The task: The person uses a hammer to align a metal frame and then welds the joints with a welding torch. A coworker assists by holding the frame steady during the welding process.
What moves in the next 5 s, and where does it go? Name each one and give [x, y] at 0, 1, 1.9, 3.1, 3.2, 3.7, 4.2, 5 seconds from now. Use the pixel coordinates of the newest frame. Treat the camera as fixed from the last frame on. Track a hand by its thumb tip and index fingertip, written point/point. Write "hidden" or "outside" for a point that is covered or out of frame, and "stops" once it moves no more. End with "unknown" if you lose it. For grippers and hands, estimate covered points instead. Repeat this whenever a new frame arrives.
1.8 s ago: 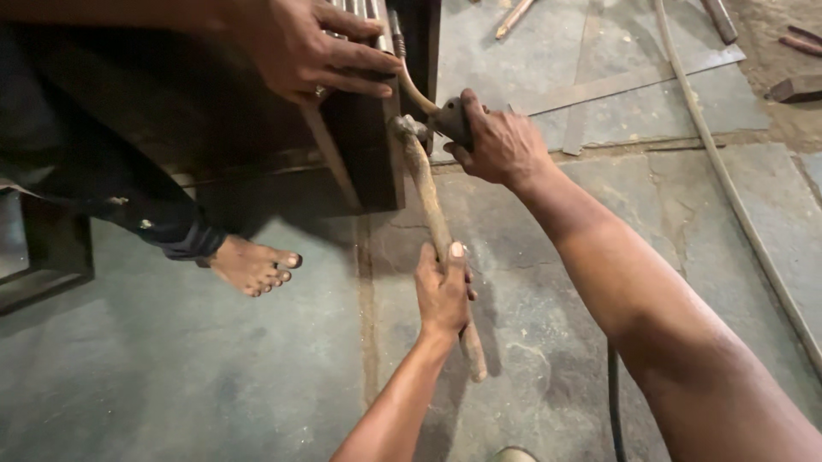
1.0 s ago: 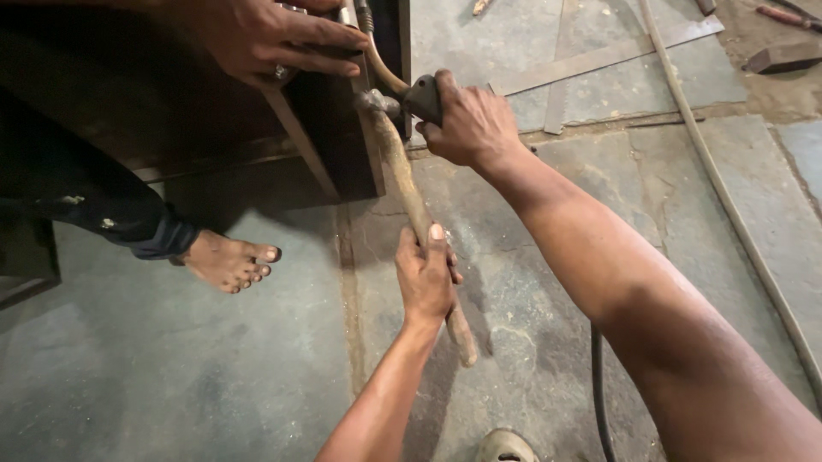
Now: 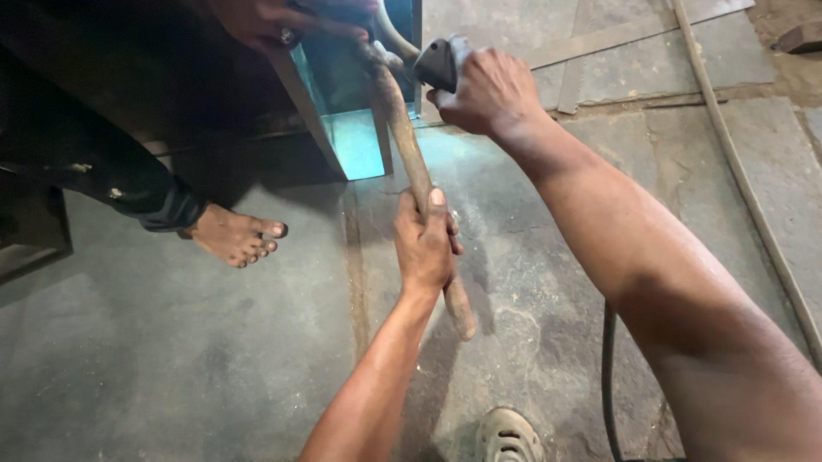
wooden-handled hammer: [419, 187] [451, 241] [406, 278] [376, 248] [375, 249] [383, 240] [394, 232] [400, 248]
welding torch with cable: [450, 69] [471, 187] [501, 233] [490, 264] [478, 264] [364, 186] [367, 162] [358, 152]
left hand: [438, 191]/[441, 202] [462, 236]/[463, 247] [414, 267]/[409, 272] [386, 243]/[379, 250] [383, 242]/[378, 248] [366, 212]/[386, 216] [378, 215]/[401, 215] [377, 216]/[398, 203]
right hand: [435, 95]/[461, 53] [442, 192]/[466, 171] [464, 240]/[486, 227] [460, 270]/[480, 255] [437, 267]/[460, 235] [331, 216]/[358, 189] [353, 190]/[364, 175] [343, 178]/[345, 155]

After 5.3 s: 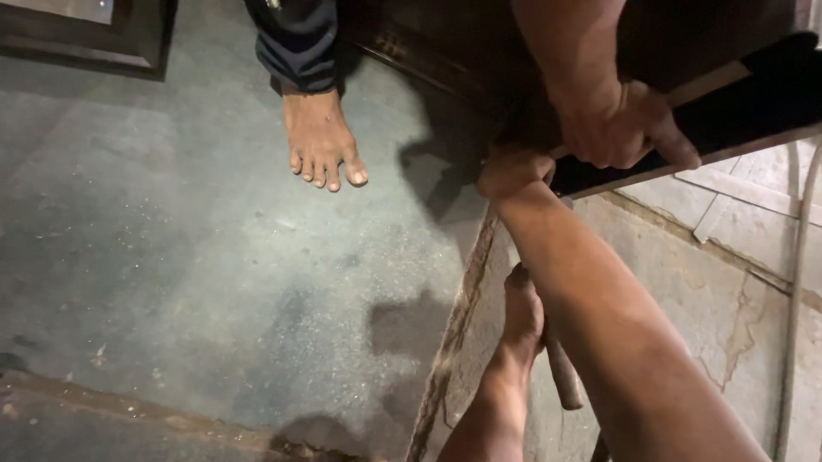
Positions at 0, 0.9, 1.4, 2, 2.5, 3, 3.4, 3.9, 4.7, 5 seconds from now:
wooden-handled hammer: [537, 298] [470, 199] [470, 188] [471, 191] [466, 190] [463, 193] [463, 190] [459, 193] stops
welding torch with cable: [516, 162] [526, 166] [528, 168] [531, 170] [529, 162] [523, 170] [525, 167] stops
left hand: [531, 252]/[554, 249] [487, 169]/[495, 191] [480, 152]/[494, 171] [482, 155]/[493, 175] [475, 147]/[490, 166] [474, 155]/[484, 178] [472, 158]/[484, 173] [469, 156]/[481, 175] stops
right hand: [488, 178]/[498, 153] [479, 178]/[518, 152] [495, 173]/[511, 167] [498, 169]/[511, 163] [498, 161]/[510, 151] [501, 175]/[514, 149] [504, 177]/[511, 166] [500, 176]/[515, 161] stops

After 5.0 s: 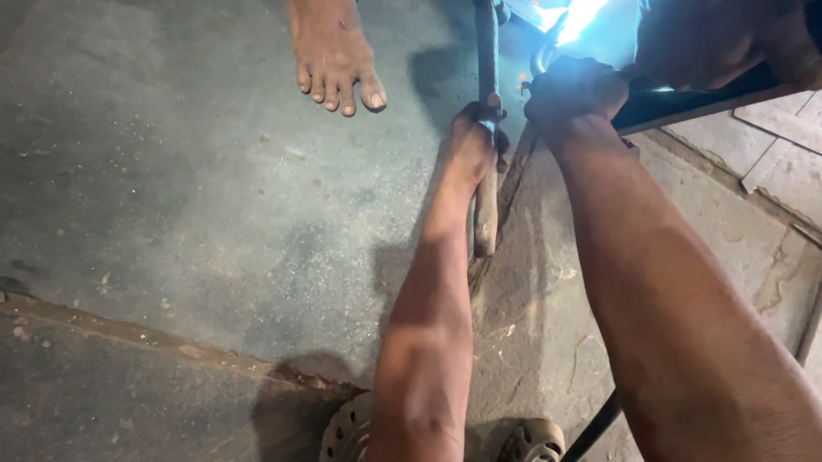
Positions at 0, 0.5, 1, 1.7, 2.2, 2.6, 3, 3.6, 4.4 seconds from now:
wooden-handled hammer: [487, 123] [484, 122] [466, 143] [488, 155] [506, 148] [481, 100] [557, 94] [484, 92] [550, 74]
welding torch with cable: [565, 87] [566, 83] [538, 203] [531, 245] [526, 234] [560, 135] [632, 88] [585, 66] [588, 78]
left hand: [501, 78]/[512, 100] [495, 83]/[512, 96] [477, 106]/[486, 117] [501, 109]/[510, 115] [530, 94]/[525, 116] [509, 64]/[497, 93] [581, 85]/[549, 94] [503, 100]/[487, 114] [566, 86]/[539, 102]
right hand: [535, 96]/[555, 83] [523, 85]/[546, 71] [507, 203]/[539, 179] [518, 237]/[523, 224] [507, 236]/[510, 219] [542, 134]/[559, 104] [611, 36]/[650, 0] [582, 15]/outside [571, 52]/[585, 33]

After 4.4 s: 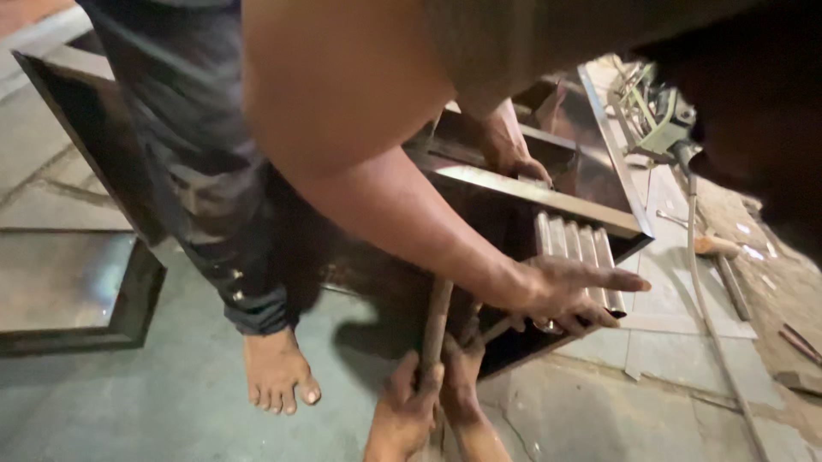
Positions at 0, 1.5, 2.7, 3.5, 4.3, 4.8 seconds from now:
wooden-handled hammer: [430, 359] [442, 340] [355, 356] [380, 366] [440, 345] [446, 349]
welding torch with cable: [462, 349] [464, 336] [397, 371] [419, 387] [471, 374] [479, 365]
left hand: [440, 369]/[432, 377] [448, 358]/[444, 363] [369, 361]/[353, 354] [398, 364]/[392, 367] [458, 326]/[456, 349] [464, 318]/[470, 339]
right hand: [443, 337]/[450, 320] [441, 324]/[445, 318] [379, 344]/[391, 329] [405, 363]/[413, 349] [449, 347]/[457, 341] [456, 330]/[456, 330]

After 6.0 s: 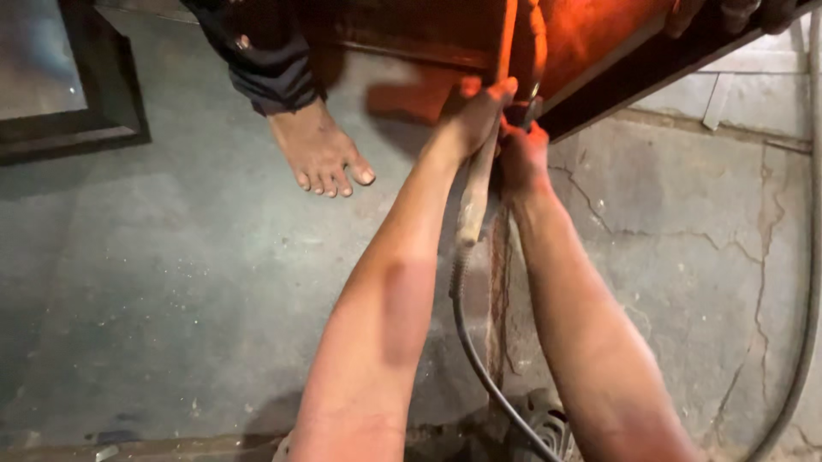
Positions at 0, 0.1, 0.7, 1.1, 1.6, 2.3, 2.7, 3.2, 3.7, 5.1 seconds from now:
wooden-handled hammer: [495, 109] [489, 114] [472, 131] [468, 128] [471, 129] [464, 123] [414, 94] [382, 166] [412, 253] [429, 229]
welding torch with cable: [521, 126] [515, 133] [504, 149] [506, 142] [507, 141] [502, 156] [520, 226] [615, 247] [650, 191] [558, 170]
left hand: [523, 67]/[526, 97] [511, 81]/[512, 107] [497, 99]/[497, 122] [489, 104]/[489, 127] [494, 101]/[492, 126] [480, 92]/[480, 111] [430, 64]/[427, 83] [410, 149]/[393, 161] [451, 232]/[427, 239] [450, 223]/[427, 218]
right hand: [497, 109]/[498, 110] [488, 117]/[493, 114] [486, 130]/[492, 124] [491, 132]/[495, 121] [491, 131]/[496, 122] [482, 146]/[484, 142] [488, 221]/[489, 206] [589, 240]/[581, 235] [625, 178]/[626, 173] [550, 179]/[552, 155]

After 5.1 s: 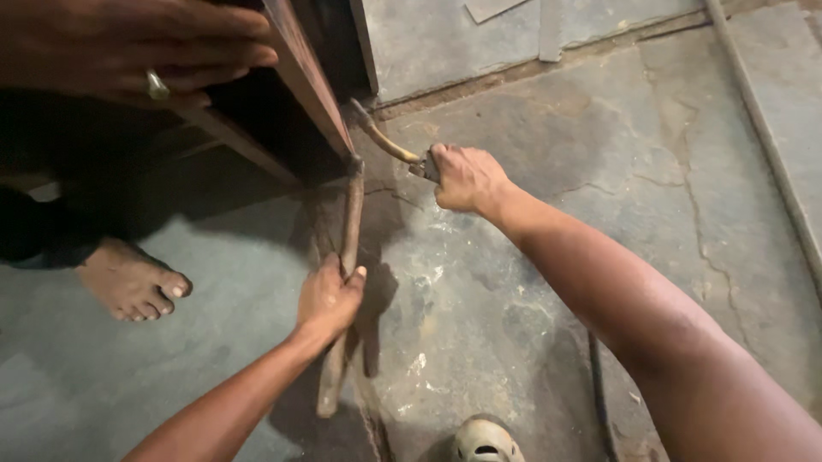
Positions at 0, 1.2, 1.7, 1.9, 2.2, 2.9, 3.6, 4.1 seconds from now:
wooden-handled hammer: [345, 282] [342, 289] [372, 286] [377, 275] [364, 262] [372, 261] [363, 266] [365, 272]
welding torch with cable: [452, 172] [431, 173] [432, 170] [432, 171] [432, 169] [431, 172] [437, 184] [445, 181]
left hand: [361, 270]/[343, 272] [359, 282]/[336, 283] [388, 285]/[364, 281] [393, 265]/[372, 271] [384, 255]/[366, 269] [392, 253]/[371, 268] [381, 256]/[361, 262] [380, 267]/[362, 275]
right hand: [446, 185]/[442, 160] [427, 169]/[424, 140] [420, 155]/[421, 128] [422, 154]/[422, 130] [417, 152]/[421, 135] [418, 159]/[423, 138] [424, 196]/[431, 173] [443, 192]/[444, 173]

